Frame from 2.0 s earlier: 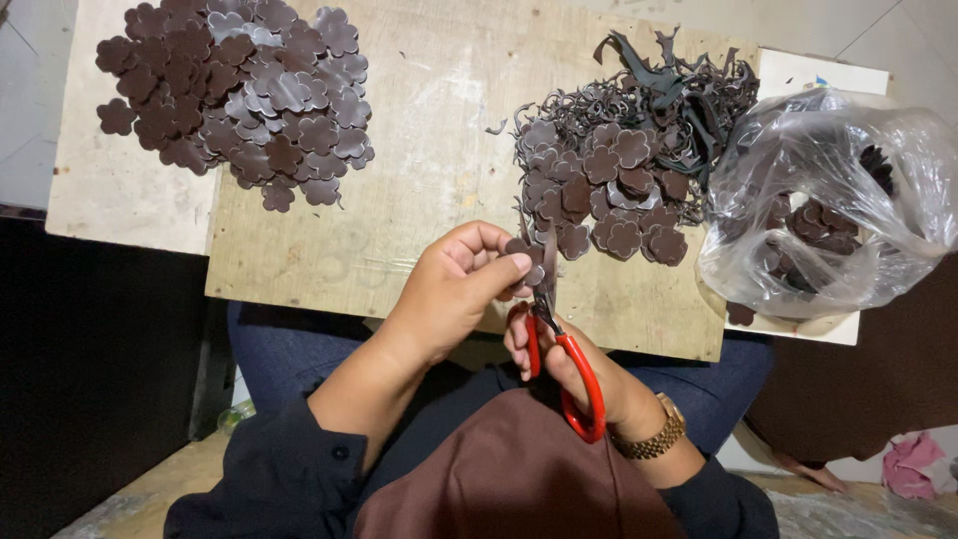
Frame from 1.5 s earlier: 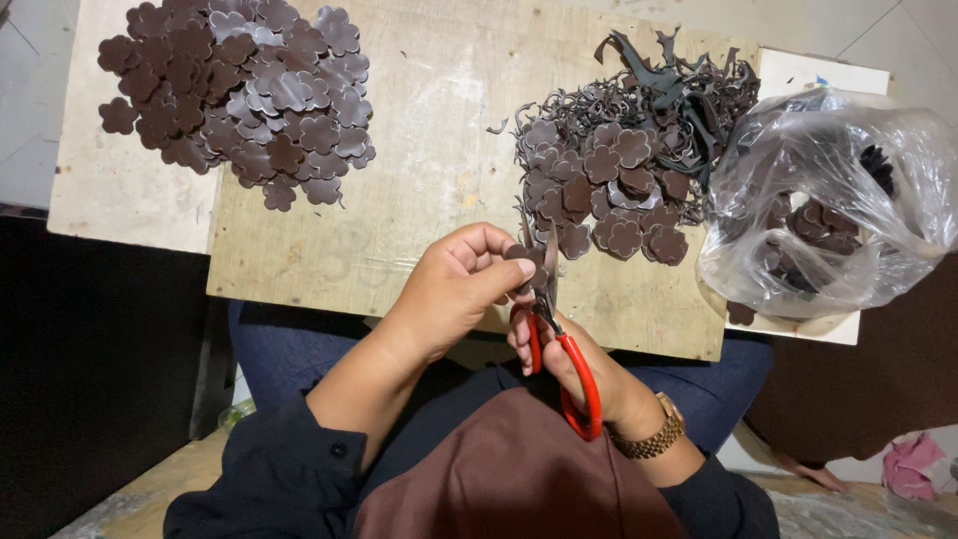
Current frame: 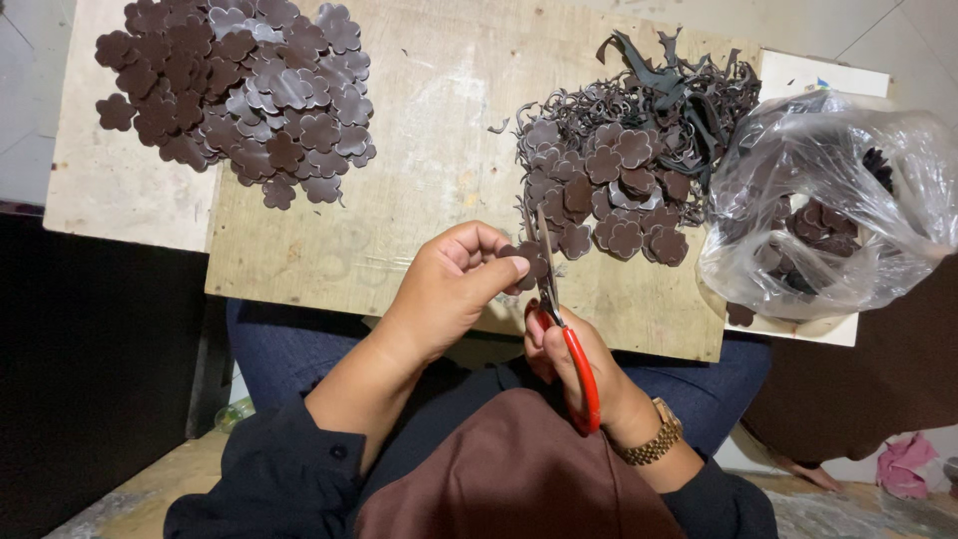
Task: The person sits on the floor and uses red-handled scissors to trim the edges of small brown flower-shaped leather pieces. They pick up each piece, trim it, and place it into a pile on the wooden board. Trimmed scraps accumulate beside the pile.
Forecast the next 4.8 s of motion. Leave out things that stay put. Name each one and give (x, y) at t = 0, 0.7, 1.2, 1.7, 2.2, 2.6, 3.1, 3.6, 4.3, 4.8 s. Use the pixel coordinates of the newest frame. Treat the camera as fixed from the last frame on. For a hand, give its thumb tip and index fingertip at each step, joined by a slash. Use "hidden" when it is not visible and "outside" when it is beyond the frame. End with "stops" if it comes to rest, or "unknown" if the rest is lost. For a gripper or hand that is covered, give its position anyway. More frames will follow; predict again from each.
red-handled scissors: (554, 316) (553, 314) (669, 276) (667, 261) (633, 233) (626, 221) (622, 213) (632, 209) (636, 205) (619, 211)
brown leather flower piece: (524, 264) (512, 257) (429, 219) hidden hidden hidden hidden hidden hidden hidden
left hand: (519, 265)/(515, 261) (508, 254)/(509, 249) (436, 208)/(429, 195) (484, 275)/(415, 187) (531, 260)/(484, 172) (553, 224)/(506, 143) (558, 209)/(518, 126) (574, 202)/(538, 99) (580, 199)/(530, 95) (555, 197)/(515, 117)
right hand: (555, 332)/(542, 350) (548, 326)/(537, 348) (649, 253)/(632, 272) (640, 233)/(624, 258) (603, 199)/(588, 228) (594, 181)/(572, 211) (586, 163)/(572, 185) (592, 142)/(572, 165) (583, 120)/(569, 143) (572, 164)/(564, 176)

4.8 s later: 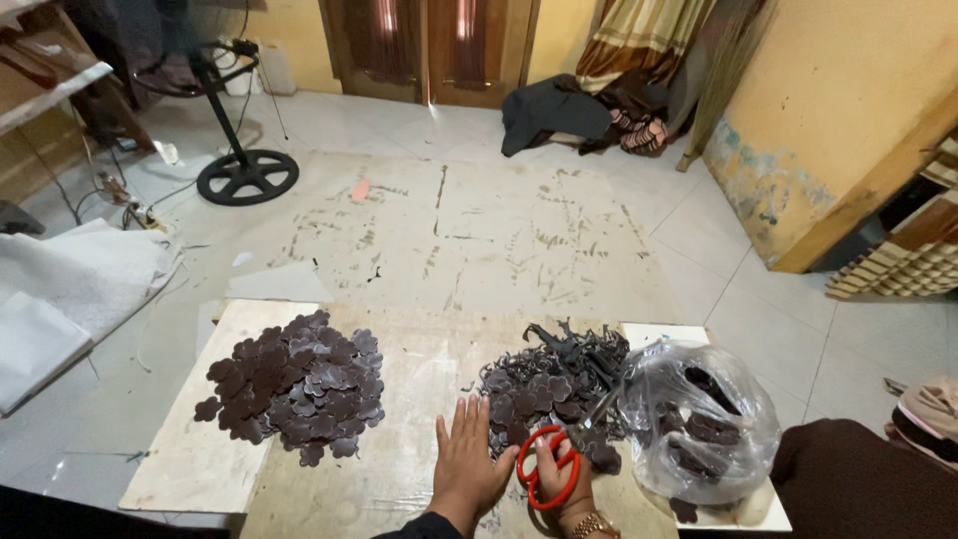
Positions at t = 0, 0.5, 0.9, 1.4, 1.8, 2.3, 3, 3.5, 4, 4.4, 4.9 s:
red-handled scissors: (570, 442) (565, 442) (558, 450) (562, 447) (578, 451) (608, 472) (595, 472) (600, 471) (596, 473) (595, 475) (600, 480)
brown leather flower piece: hidden hidden hidden hidden hidden (520, 435) (520, 427) (518, 428) (516, 427) (531, 457) (536, 462)
left hand: (523, 440)/(483, 384) (520, 436)/(483, 383) (523, 436)/(497, 380) (523, 436)/(499, 377) (520, 432)/(502, 388) (526, 426)/(498, 385) (527, 399)/(520, 391) (506, 430)/(502, 402) (504, 445)/(499, 393) (511, 471)/(512, 466) (513, 480)/(515, 467)
right hand: (527, 410)/(525, 421) (520, 417)/(525, 430) (521, 420)/(524, 430) (519, 420)/(520, 422) (540, 424)/(533, 438) (575, 446)/(572, 466) (557, 450)/(569, 456) (560, 452)/(573, 444) (560, 453)/(572, 455) (558, 456)/(569, 448) (559, 457)/(567, 469)

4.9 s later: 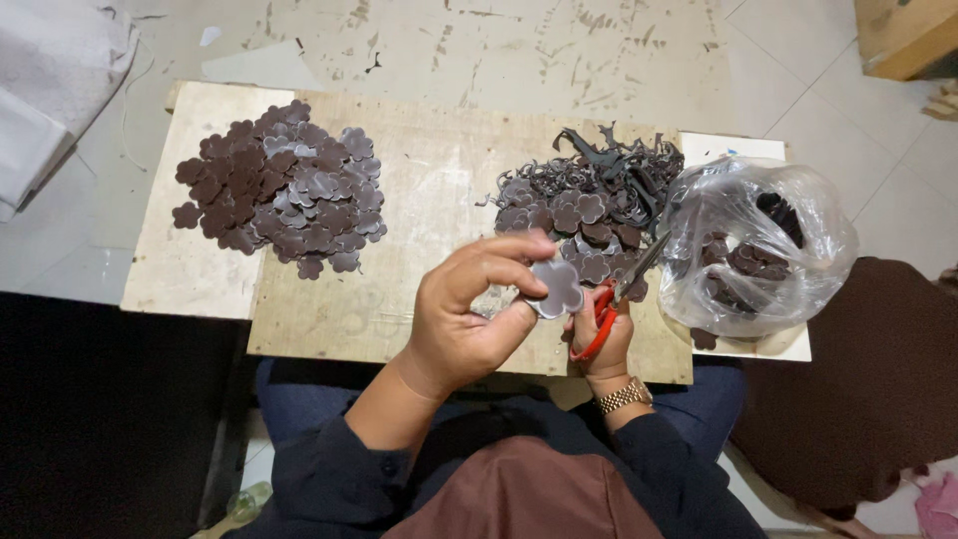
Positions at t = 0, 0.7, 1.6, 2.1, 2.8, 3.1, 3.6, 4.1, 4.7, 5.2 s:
red-handled scissors: (615, 299) (667, 255) (591, 321) (564, 337) (561, 331) (559, 328) (559, 332) (563, 331) stops
brown leather flower piece: (555, 287) (563, 288) (526, 260) (528, 258) (531, 253) (533, 252) (531, 256) stops
left hand: (528, 304)/(532, 293) (548, 310)/(556, 254) (523, 259)/(513, 248) (525, 266)/(508, 258) (529, 259)/(510, 265) (533, 259)/(513, 266) (528, 261)/(513, 268) stops
right hand: (575, 276)/(581, 287) (589, 284)/(610, 275) (563, 364)/(544, 318) (570, 377)/(518, 339) (567, 374)/(517, 343) (563, 358)/(516, 352) (561, 349)/(528, 367) (567, 350)/(524, 355) (567, 352)/(530, 360) (574, 348)/(541, 366)

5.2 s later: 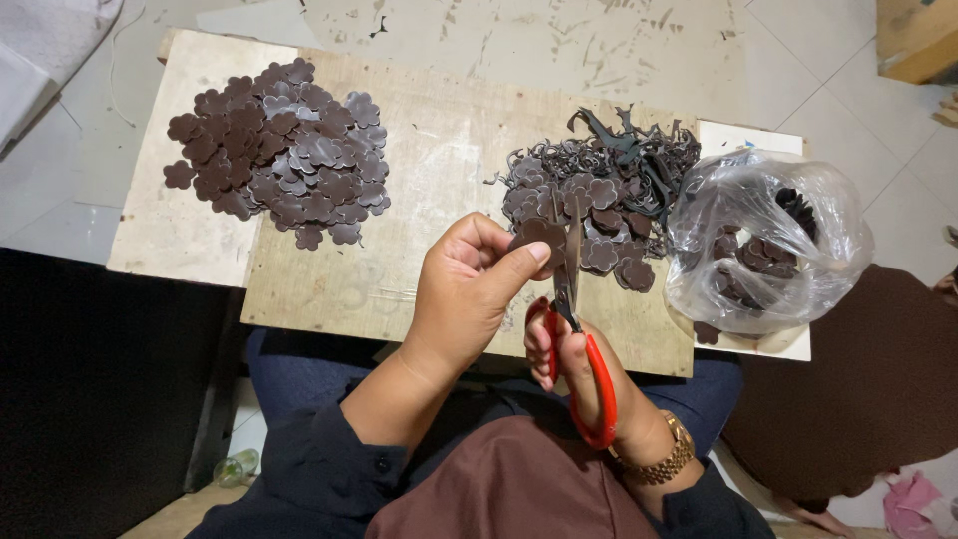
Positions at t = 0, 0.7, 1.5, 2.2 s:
brown leather flower piece: (539, 244) (527, 244) (519, 248) (525, 260)
left hand: (536, 251)/(518, 251) (526, 250)/(509, 246) (519, 259)/(500, 249) (525, 269)/(517, 258)
right hand: (578, 335)/(541, 352) (572, 342)/(551, 364) (566, 347)/(543, 363) (571, 355)/(525, 359)

